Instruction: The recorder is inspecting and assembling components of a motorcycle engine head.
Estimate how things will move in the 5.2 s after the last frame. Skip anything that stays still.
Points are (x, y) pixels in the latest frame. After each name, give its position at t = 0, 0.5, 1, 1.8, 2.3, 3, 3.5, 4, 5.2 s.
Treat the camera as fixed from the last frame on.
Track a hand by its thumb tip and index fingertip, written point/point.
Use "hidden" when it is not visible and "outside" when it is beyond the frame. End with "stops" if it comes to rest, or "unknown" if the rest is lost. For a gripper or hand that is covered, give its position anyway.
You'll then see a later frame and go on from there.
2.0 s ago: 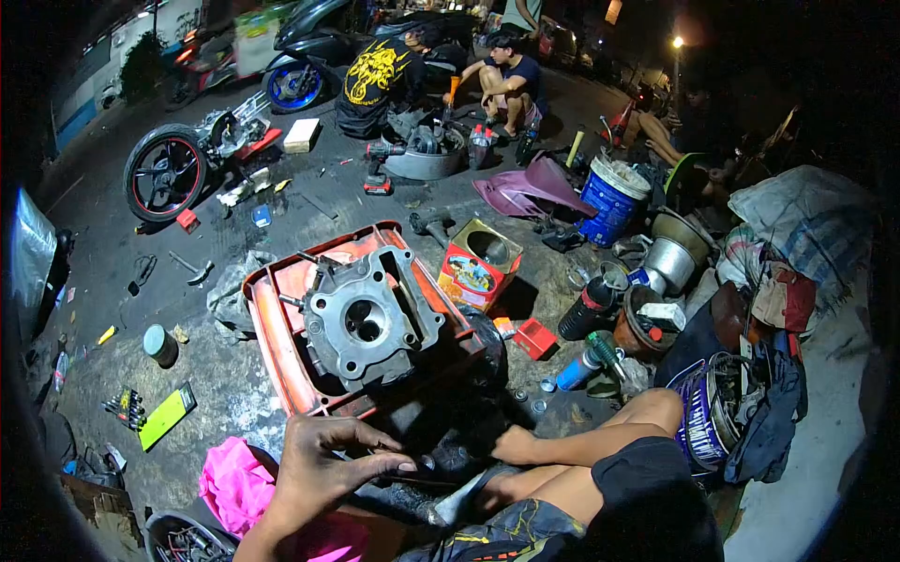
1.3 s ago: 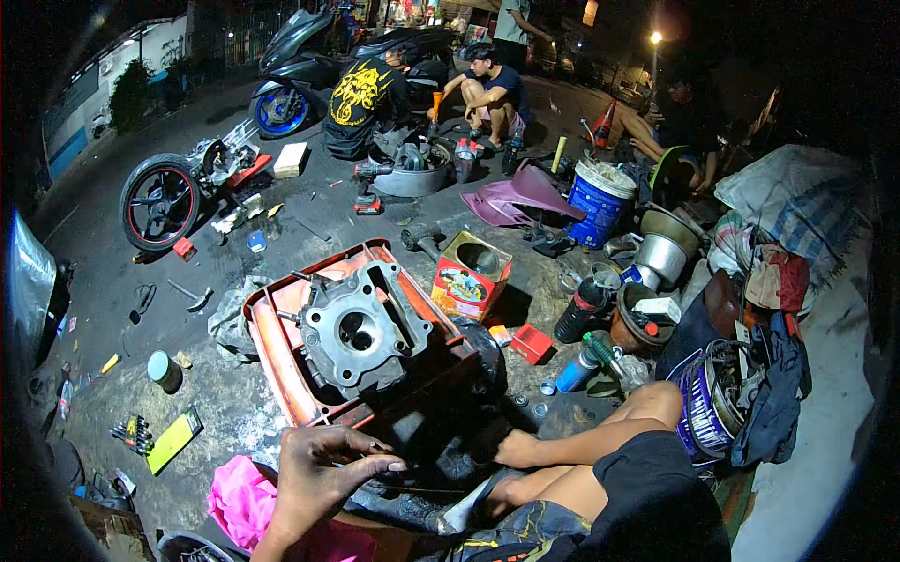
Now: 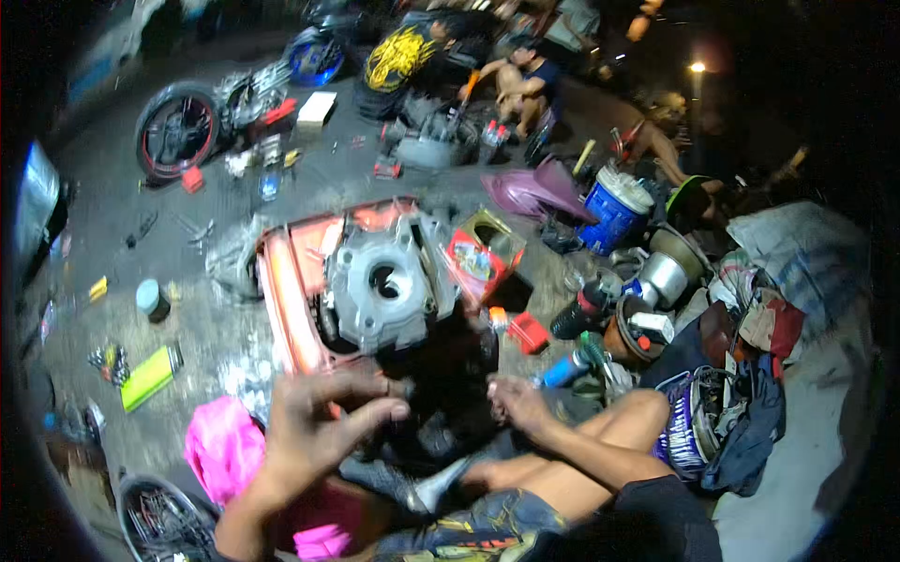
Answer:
metal engine valve: (399, 389) (488, 322) (442, 340) (435, 311) (433, 304) (426, 287) (437, 286) hidden (439, 300)
left hand: (398, 409)/(391, 391) (484, 325)/(483, 305) (429, 339)/(433, 317) (416, 315)/(426, 289) (413, 308)/(418, 271) (408, 293)/(416, 253) (420, 291)/(426, 253) unknown
right hand: (491, 388)/(487, 386) (680, 290)/(572, 301) (524, 376)/(505, 316) (484, 356)/(488, 295) (477, 369)/(481, 304) (469, 388)/(468, 310) (474, 390)/(473, 312) stops

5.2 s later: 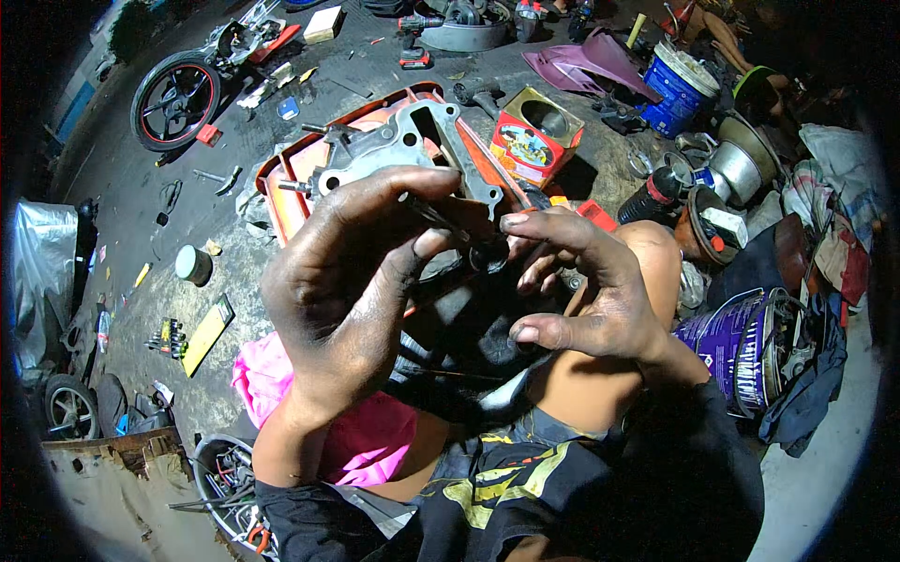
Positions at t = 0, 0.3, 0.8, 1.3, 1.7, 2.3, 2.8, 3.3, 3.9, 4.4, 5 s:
metal engine valve: (450, 229) (448, 232) (445, 226) (430, 227) (428, 222) (440, 220) (436, 223) (429, 218) (431, 229) (423, 227) (424, 245)
left hand: (423, 243)/(423, 181) (414, 243)/(427, 187) (414, 237)/(418, 192) (405, 234)/(389, 189) (407, 232)/(388, 189) (420, 231)/(398, 190) (418, 231)/(398, 202) (409, 220)/(376, 197) (421, 231)/(384, 210) (405, 226)/(369, 212) (393, 243)/(362, 218)
right hand: (522, 334)/(513, 223) (524, 338)/(511, 226) (599, 350)/(512, 204) (548, 390)/(487, 229) (536, 377)/(490, 231) (519, 336)/(502, 228) (515, 341)/(500, 242) (518, 337)/(520, 206) (508, 358)/(496, 215) (507, 350)/(485, 222) (516, 351)/(501, 209)

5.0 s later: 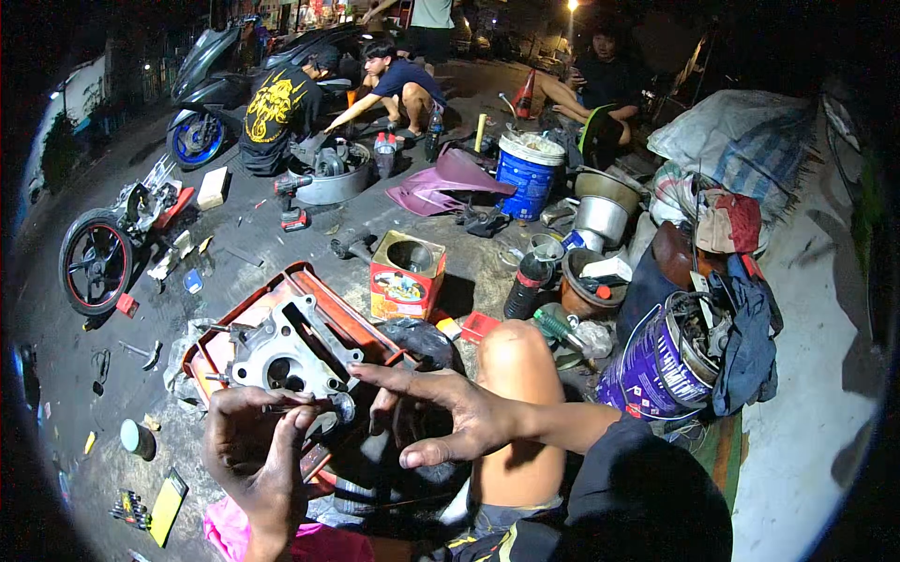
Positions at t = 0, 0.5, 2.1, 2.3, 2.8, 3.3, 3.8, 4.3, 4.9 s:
metal engine valve: (312, 407) (315, 406) (304, 410) (304, 411) (306, 411) (310, 416) (316, 416) (329, 416) (335, 417)
left hand: (292, 410)/(266, 398) (296, 409)/(269, 396) (270, 413)/(245, 405) (274, 415)/(250, 407) (280, 415)/(256, 408) (285, 434)/(259, 418) (308, 429)/(279, 418) (322, 424)/(291, 415) (334, 427)/(302, 418)
right hand: (409, 464)/(360, 367) (407, 464)/(361, 359) (401, 462)/(358, 351) (401, 460)/(359, 354) (435, 400)/(401, 351) (448, 386)/(377, 316) (445, 363)/(364, 336) (451, 369)/(371, 334) (467, 360)/(375, 330)

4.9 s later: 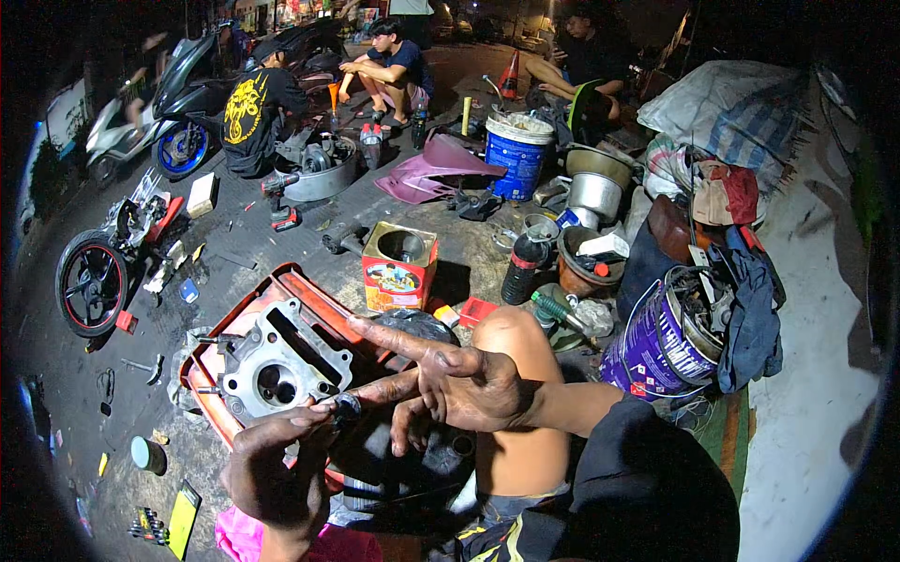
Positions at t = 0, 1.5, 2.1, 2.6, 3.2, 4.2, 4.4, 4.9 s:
metal engine valve: (326, 423) (334, 405) (335, 403) (327, 405) (326, 407) (310, 415) stops
left hand: (327, 433)/(293, 428) (336, 432)/(329, 424) (338, 427)/(328, 427) (333, 429)/(322, 430) (328, 435)/(323, 431) (297, 437)/(287, 431) (298, 438)/(291, 433) (306, 434)/(298, 432)
right hand: (455, 357)/(363, 329) (461, 345)/(371, 320) (457, 339)/(379, 310) (452, 343)/(369, 316) (455, 356)/(362, 327) (405, 385)/(351, 355) (397, 390)/(354, 374) (399, 398)/(378, 396)

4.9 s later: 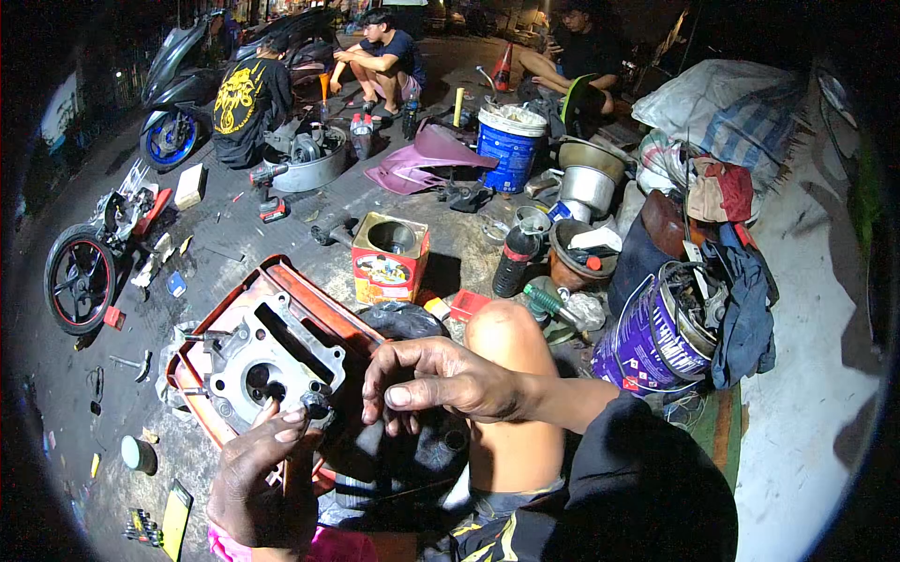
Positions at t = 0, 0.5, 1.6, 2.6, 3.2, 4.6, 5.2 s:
metal engine valve: (304, 417) (303, 421) (267, 481) (306, 464) (337, 440) (321, 428) (317, 434)
left hand: (296, 438)/(287, 438) (295, 440)/(284, 438) (279, 517)/(237, 527) (299, 522)/(278, 516) (351, 504)/(336, 499) (307, 446)/(282, 434) (312, 448)/(285, 436)
right hand: (392, 398)/(370, 395) (388, 402)/(372, 401) (357, 388)/(325, 382) (410, 380)/(340, 382) (448, 352)/(367, 352) (462, 379)/(382, 309) (462, 392)/(378, 321)

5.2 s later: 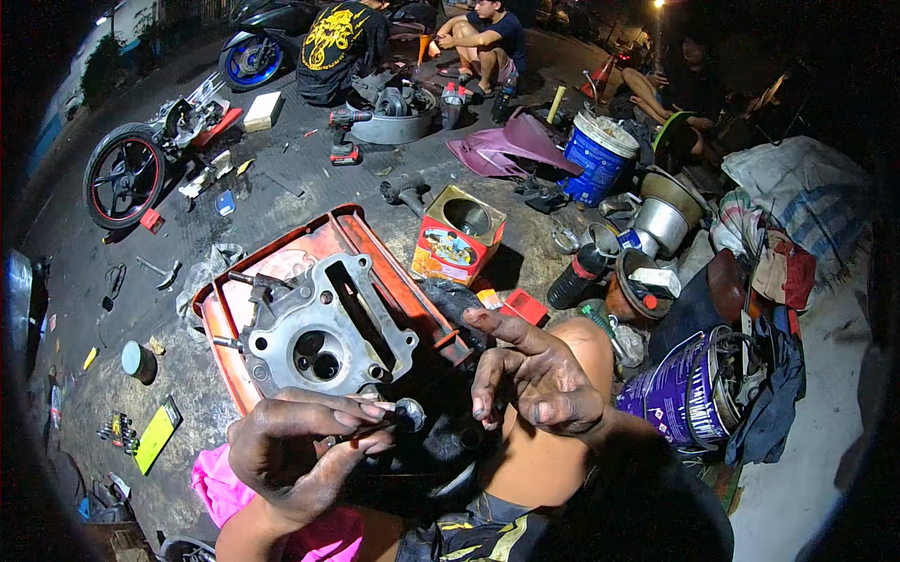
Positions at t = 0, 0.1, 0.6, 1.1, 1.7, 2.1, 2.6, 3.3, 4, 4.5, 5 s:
metal engine valve: (374, 426) (374, 426) (377, 430) (376, 430) (372, 430) (383, 456) (355, 472) (339, 397) (346, 402) (363, 407) (333, 379)
left hand: (363, 439)/(336, 420) (363, 442)/(334, 421) (358, 445)/(333, 422) (360, 443)/(333, 423) (352, 445)/(327, 421) (335, 457)/(298, 445) (308, 492)/(259, 470) (316, 407)/(280, 387) (333, 403)/(288, 382) (355, 410)/(315, 388) (303, 377)/(282, 367)
right hand: (543, 417)/(468, 314) (543, 417)/(467, 315) (540, 424)/(460, 325) (541, 431)/(459, 331) (540, 428)/(453, 326) (704, 272)/(658, 213) (565, 524)/(591, 383) (558, 430)/(465, 341) (467, 485)/(426, 367) (445, 476)/(422, 356) (421, 467)/(394, 364)

